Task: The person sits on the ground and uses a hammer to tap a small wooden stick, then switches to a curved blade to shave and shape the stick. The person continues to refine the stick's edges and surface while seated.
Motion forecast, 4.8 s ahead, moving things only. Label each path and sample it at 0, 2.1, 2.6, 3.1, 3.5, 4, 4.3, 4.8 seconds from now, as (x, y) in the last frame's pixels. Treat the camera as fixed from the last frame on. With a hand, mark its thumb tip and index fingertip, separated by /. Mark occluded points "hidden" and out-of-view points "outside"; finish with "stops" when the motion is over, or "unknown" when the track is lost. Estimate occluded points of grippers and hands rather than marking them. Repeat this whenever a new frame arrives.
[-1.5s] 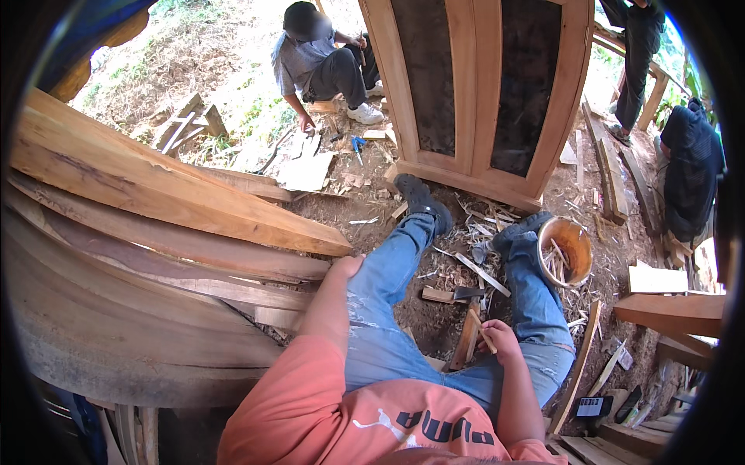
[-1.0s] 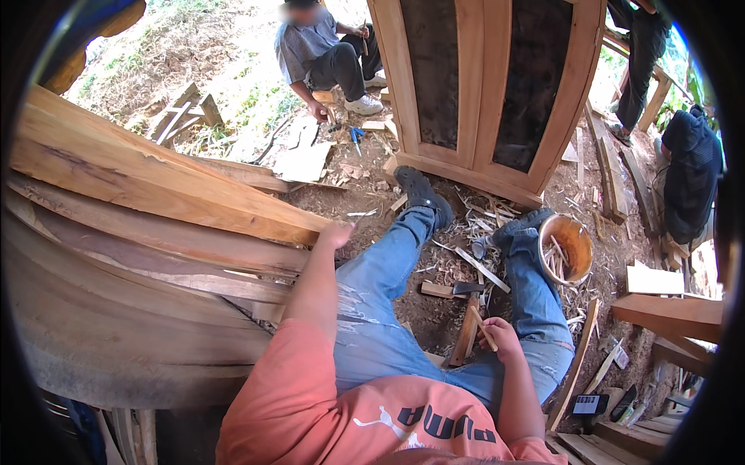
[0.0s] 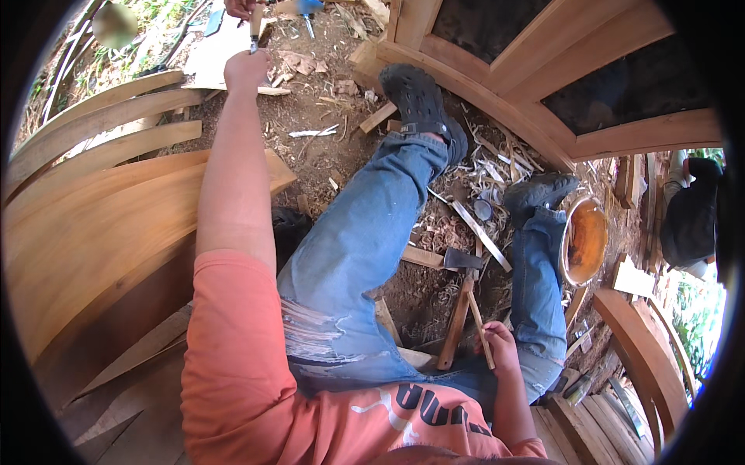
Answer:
thin wooden stick: (481, 330) (430, 405) (411, 396) (445, 381) (460, 366) (440, 396) (457, 396) (476, 349)
curved-blade knife with wooden handle: (255, 34) (507, 424) (526, 391) (490, 380) (488, 375) (477, 392) (509, 377) (537, 351)
left hand: (264, 50)/(267, 58) (454, 420)/(466, 394) (415, 395)/(426, 371) (441, 373)/(456, 352) (455, 354)/(476, 339) (406, 387)/(410, 377) (424, 406)/(422, 400) (444, 365)/(444, 372)
right hand: (486, 332)/(484, 327) (515, 432)/(513, 415) (515, 401)/(529, 396) (483, 384)/(480, 372) (467, 389)/(470, 369) (469, 415)/(473, 392) (500, 399)/(502, 381) (537, 361)/(530, 354)

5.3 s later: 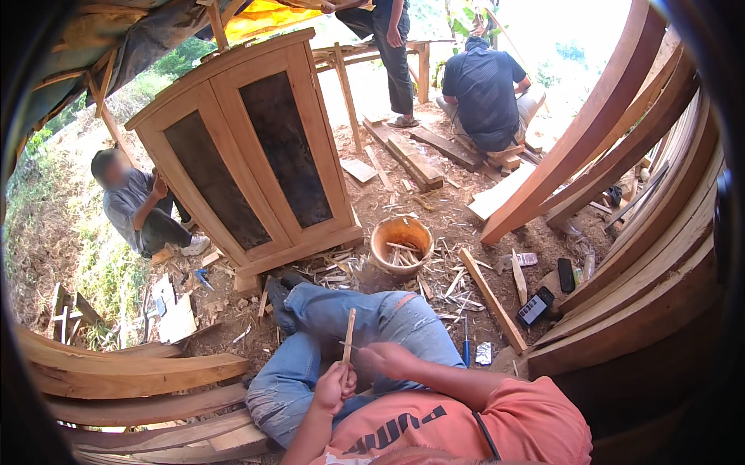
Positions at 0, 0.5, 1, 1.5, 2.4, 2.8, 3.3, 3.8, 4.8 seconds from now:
thin wooden stick: (348, 342) (355, 344) (345, 342) (335, 338) (336, 343) (335, 341) (330, 344) (328, 335) (334, 337)
curved-blade knife with wooden handle: (363, 351) (360, 361) (361, 354) (356, 338) (356, 343) (352, 362) (347, 327) (347, 305) (347, 311)
right hand: (361, 350)/(369, 359) (362, 363)/(373, 362) (361, 360)/(373, 355) (352, 350)/(367, 343) (351, 350)/(368, 337) (348, 357)/(368, 346) (345, 341)/(367, 329) (343, 320)/(366, 310) (341, 327)/(364, 316)

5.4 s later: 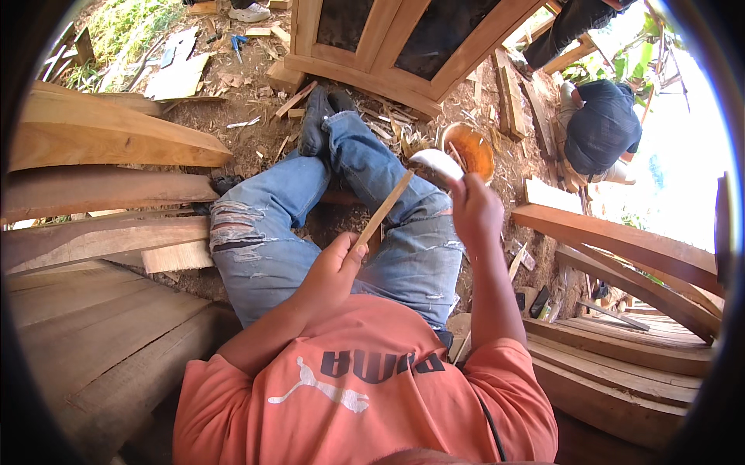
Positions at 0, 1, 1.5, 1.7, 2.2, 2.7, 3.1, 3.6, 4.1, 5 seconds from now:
thin wooden stick: (382, 212) (379, 205) (384, 210) (378, 207) (377, 208) (370, 209) (371, 207) (367, 212) (372, 206) (373, 211)
curved-blade knife with wooden handle: (454, 172) (405, 208) (390, 216) (405, 199) (379, 232) (389, 209) (376, 217) (409, 186) (368, 229) (370, 227)
left hand: (361, 245)/(366, 251) (362, 240)/(372, 237) (362, 244)/(369, 238) (359, 241)/(366, 237) (359, 241)/(368, 237) (356, 242)/(362, 239) (355, 241)/(361, 235) (353, 245)/(360, 241) (354, 241)/(356, 235) (355, 243)/(355, 236)
right hand: (440, 182)/(454, 193) (390, 227)/(415, 233) (391, 219)/(416, 226) (399, 209)/(421, 219) (394, 214)/(411, 222) (380, 225)/(398, 230) (373, 227)/(392, 232) (391, 208)/(409, 217) (378, 219)/(399, 226) (373, 227)/(395, 236)

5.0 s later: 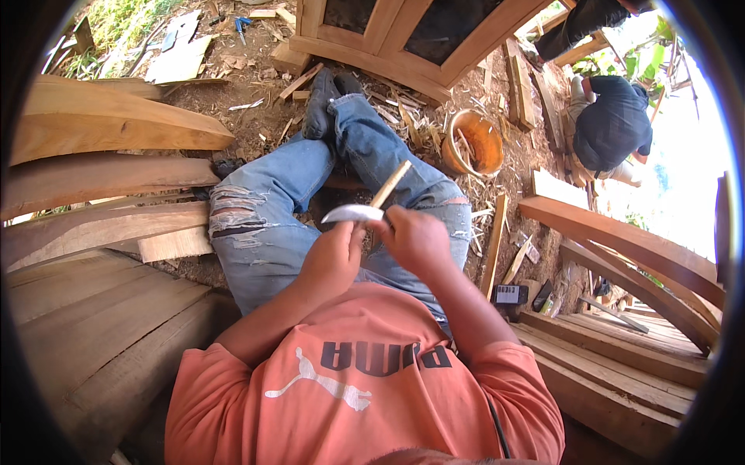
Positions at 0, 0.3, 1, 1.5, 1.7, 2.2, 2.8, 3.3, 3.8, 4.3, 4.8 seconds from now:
thin wooden stick: (380, 199) (379, 202) (368, 184) (377, 194) (386, 216) (379, 194) (380, 185) (381, 188) (384, 186) (386, 193) (382, 197)
curved-blade knife with wooden handle: (376, 215) (409, 185) (384, 212) (376, 222) (438, 170) (375, 226) (380, 217) (423, 187) (383, 220) (384, 223) (380, 228)
left hand: (360, 232)/(361, 224) (361, 235)/(358, 224) (353, 219)/(364, 218) (359, 224)/(370, 239) (364, 240)/(370, 246) (359, 230)/(372, 239) (360, 223)/(370, 220) (366, 230)/(373, 227) (367, 225)/(374, 227) (366, 227)/(372, 228) (367, 229)/(377, 232)
right hand: (379, 215)/(401, 225) (393, 200)/(411, 212) (381, 221)/(396, 226) (369, 228)/(393, 233) (418, 183)/(434, 199) (369, 232)/(393, 235) (372, 229)/(396, 230) (413, 195)/(434, 205) (376, 230)/(400, 234) (377, 233)/(397, 236) (374, 237)/(389, 243)

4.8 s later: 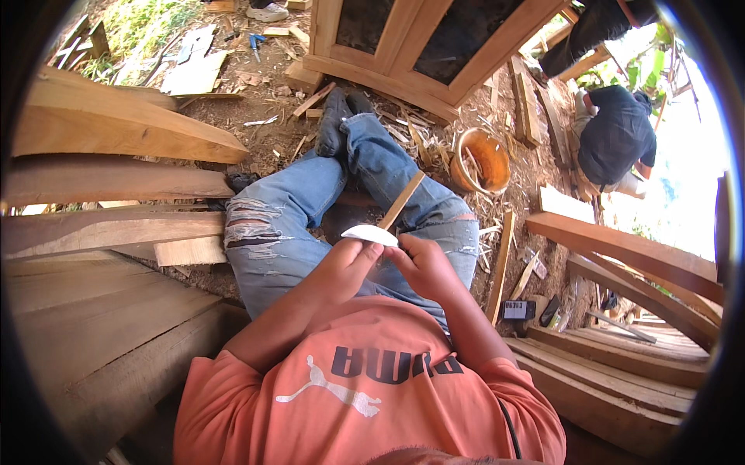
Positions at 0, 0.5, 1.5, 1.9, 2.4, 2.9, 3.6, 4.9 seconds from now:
thin wooden stick: (393, 212) (398, 227) (386, 220) (386, 219) (391, 225) (400, 208) (355, 250) (362, 236)
curved-blade knife with wooden handle: (391, 242) (399, 245) (425, 194) (427, 191) (439, 194) (440, 202) (414, 221) (387, 232)
left hand: (379, 242)/(388, 245) (389, 254)/(397, 249) (378, 241)/(380, 225) (375, 242)/(376, 239) (378, 244)/(378, 239) (363, 234)/(361, 221) (366, 224)/(371, 214) (375, 232)/(371, 239)
right hand: (385, 251)/(400, 257) (400, 252)/(402, 267) (411, 202)/(413, 211) (417, 197)/(419, 206) (420, 203)/(423, 206) (419, 203)/(417, 206) (399, 223)/(396, 213) (381, 238)/(388, 242)

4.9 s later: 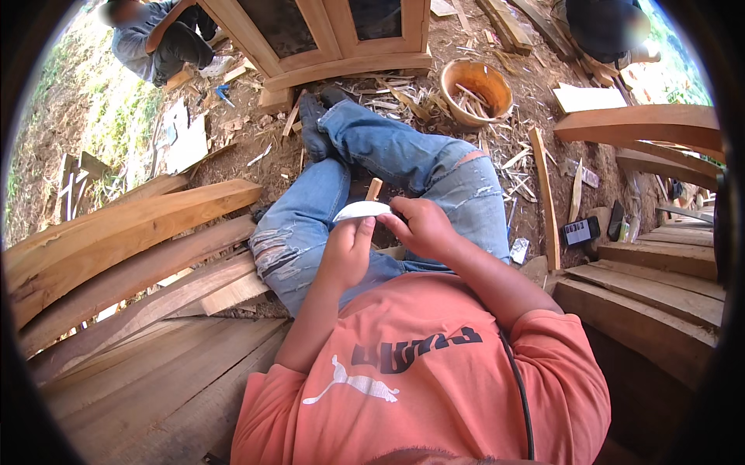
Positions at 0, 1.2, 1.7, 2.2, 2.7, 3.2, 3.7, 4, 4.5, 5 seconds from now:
thin wooden stick: (362, 224) (356, 228) (360, 229) (367, 238) (374, 250) (364, 232) (362, 248) (345, 217) (353, 211) (333, 231)
curved-blade knife with wooden handle: (385, 210) (380, 226) (383, 225) (392, 198) (492, 92) (395, 193) (486, 65) (393, 177) (392, 161) (466, 78)
left hand: (369, 216)/(375, 223) (367, 229)/(367, 227) (372, 230)/(381, 228) (363, 213)/(380, 226) (371, 231)/(385, 238) (356, 210)/(372, 225) (358, 233)/(371, 240) (339, 206)/(357, 208) (351, 200)/(364, 211) (333, 225)/(346, 219)
right hand: (379, 219)/(393, 218) (373, 230)/(378, 251) (377, 230)/(386, 245) (387, 210)/(408, 202) (481, 100)/(489, 114) (387, 204)/(411, 199) (483, 74)/(484, 93) (389, 184)/(411, 186) (383, 173)/(415, 167) (462, 85)/(472, 99)

